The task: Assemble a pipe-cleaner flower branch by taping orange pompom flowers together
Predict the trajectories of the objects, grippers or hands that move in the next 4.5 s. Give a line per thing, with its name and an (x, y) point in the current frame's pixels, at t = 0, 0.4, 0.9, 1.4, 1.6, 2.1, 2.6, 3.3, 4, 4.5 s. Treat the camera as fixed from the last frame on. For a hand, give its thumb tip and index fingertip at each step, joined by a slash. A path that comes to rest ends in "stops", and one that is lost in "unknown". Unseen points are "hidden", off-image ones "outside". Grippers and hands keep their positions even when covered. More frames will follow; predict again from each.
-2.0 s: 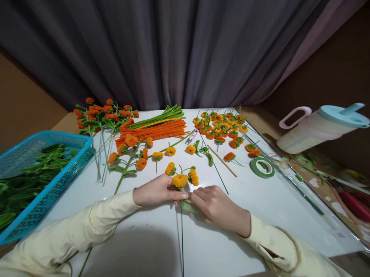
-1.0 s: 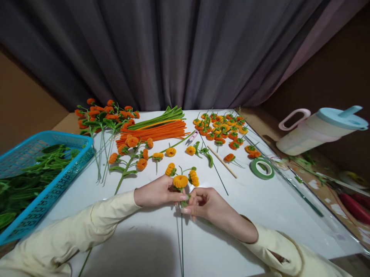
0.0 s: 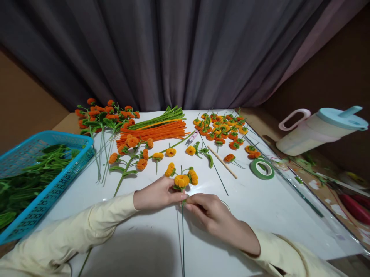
left hand: (189, 197)/(183, 199) (192, 197)/(187, 200) (193, 203)/(186, 207) (194, 202)/(186, 202) (194, 199)/(186, 200) (191, 196)/(184, 199) (192, 198)/(184, 201) (192, 195)/(183, 202) (190, 194)/(184, 201) (191, 196)/(179, 204)
right hand: (187, 204)/(190, 216) (186, 204)/(196, 217) (187, 206)/(187, 218) (187, 202)/(197, 218) (186, 203)/(196, 221) (185, 202)/(195, 224) (186, 203)/(196, 220) (188, 203)/(189, 218) (192, 202)/(196, 209) (191, 204)/(197, 214)

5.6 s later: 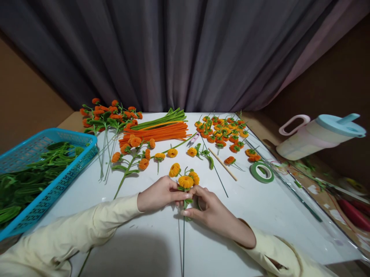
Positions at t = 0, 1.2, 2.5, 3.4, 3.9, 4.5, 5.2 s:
right hand: (181, 210)/(190, 203) (188, 204)/(194, 205) (204, 201)/(195, 206) (198, 201)/(189, 199) (182, 210)/(192, 207) (186, 204)/(190, 216) (194, 198)/(188, 197)

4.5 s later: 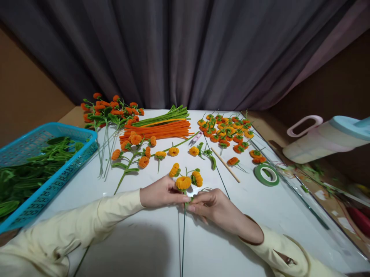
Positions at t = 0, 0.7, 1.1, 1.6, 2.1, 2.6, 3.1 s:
right hand: (186, 206)/(190, 218) (194, 200)/(188, 198) (198, 204)/(196, 213) (196, 201)/(194, 207) (197, 201)/(194, 208) (198, 200)/(190, 206) (184, 214)/(192, 208)

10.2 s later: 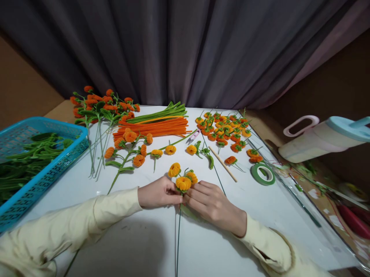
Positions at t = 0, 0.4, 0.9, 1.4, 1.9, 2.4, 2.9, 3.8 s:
left hand: (185, 202)/(174, 204) (185, 200)/(183, 207) (186, 201)/(184, 206) (186, 200)/(183, 207) (186, 198)/(183, 206) (187, 198)/(170, 207) (186, 200)/(172, 208) (188, 202)/(178, 207)
right hand: (187, 201)/(186, 204) (197, 193)/(187, 194) (197, 194)/(187, 194) (196, 197)/(187, 197) (195, 201)/(192, 203) (196, 204)/(191, 209) (195, 206)/(190, 210) (185, 205)/(186, 210)

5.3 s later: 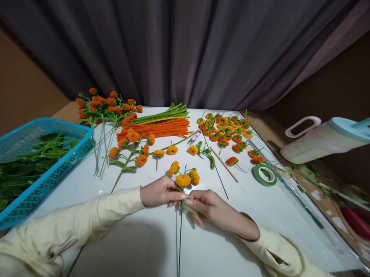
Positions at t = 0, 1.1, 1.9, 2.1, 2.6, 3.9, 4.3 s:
yellow-orange pompom flower branch on a green wire stem: (183, 182) (185, 187) (185, 187) (184, 187) (184, 186) (188, 186) (191, 188)
left hand: (188, 197)/(179, 204) (189, 201)/(182, 210) (192, 198)/(183, 219) (193, 197)/(184, 218) (191, 196)/(179, 216) (192, 201)/(184, 213) (192, 196)/(185, 215)
right hand: (184, 200)/(187, 213) (186, 208)/(187, 217) (186, 209)/(191, 224) (185, 210)/(188, 221) (185, 211)/(181, 218) (187, 213)/(199, 229) (189, 218)/(196, 233)

